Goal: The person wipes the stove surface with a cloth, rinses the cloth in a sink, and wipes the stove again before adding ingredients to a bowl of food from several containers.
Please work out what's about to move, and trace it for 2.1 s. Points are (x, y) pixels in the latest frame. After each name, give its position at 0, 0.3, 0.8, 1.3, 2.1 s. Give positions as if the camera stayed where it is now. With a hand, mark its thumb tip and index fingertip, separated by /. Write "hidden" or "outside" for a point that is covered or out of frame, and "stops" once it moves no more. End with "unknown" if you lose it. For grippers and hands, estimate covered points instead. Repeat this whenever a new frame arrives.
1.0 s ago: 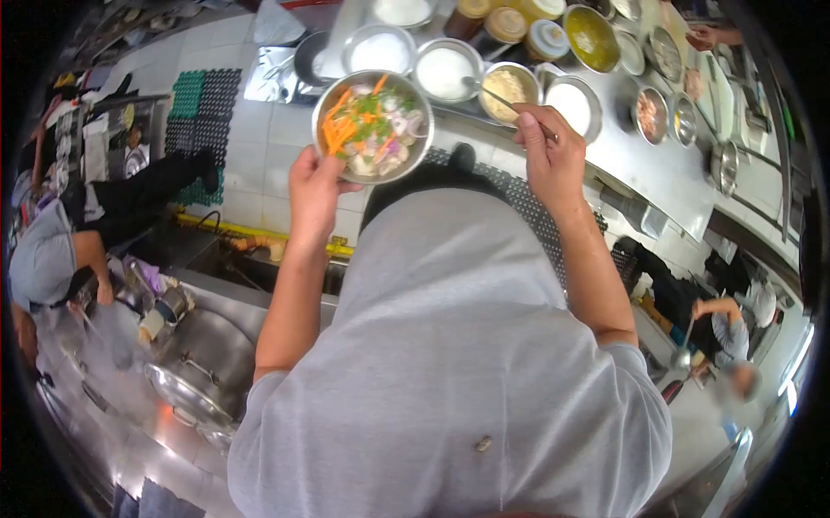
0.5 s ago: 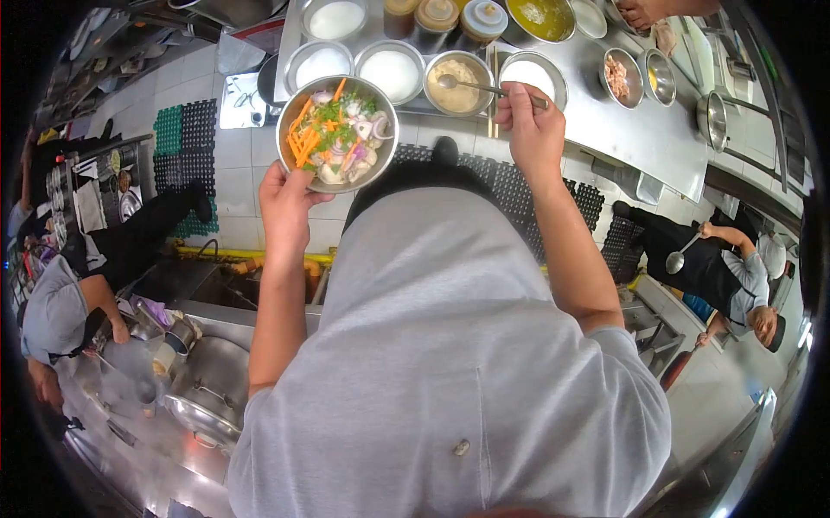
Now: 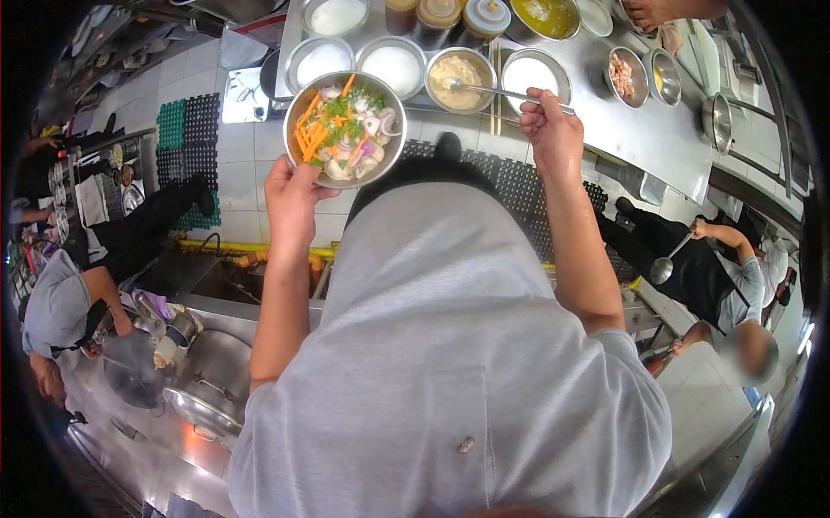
steel bowl of chopped vegetables and meat: (344, 129) (348, 127) (333, 119) (329, 119) (340, 114)
long metal spoon: (506, 93) (498, 90) (495, 113) hidden hidden
left hand: (313, 164)/(316, 153) (312, 161)/(317, 151) (299, 154)/(305, 146) (287, 168)/(291, 144) (271, 184)/(279, 139)
right hand: (548, 94)/(529, 93) (551, 93)/(528, 93) (508, 130)/(504, 122) (438, 101)/(444, 92) (580, 98)/(588, 103)

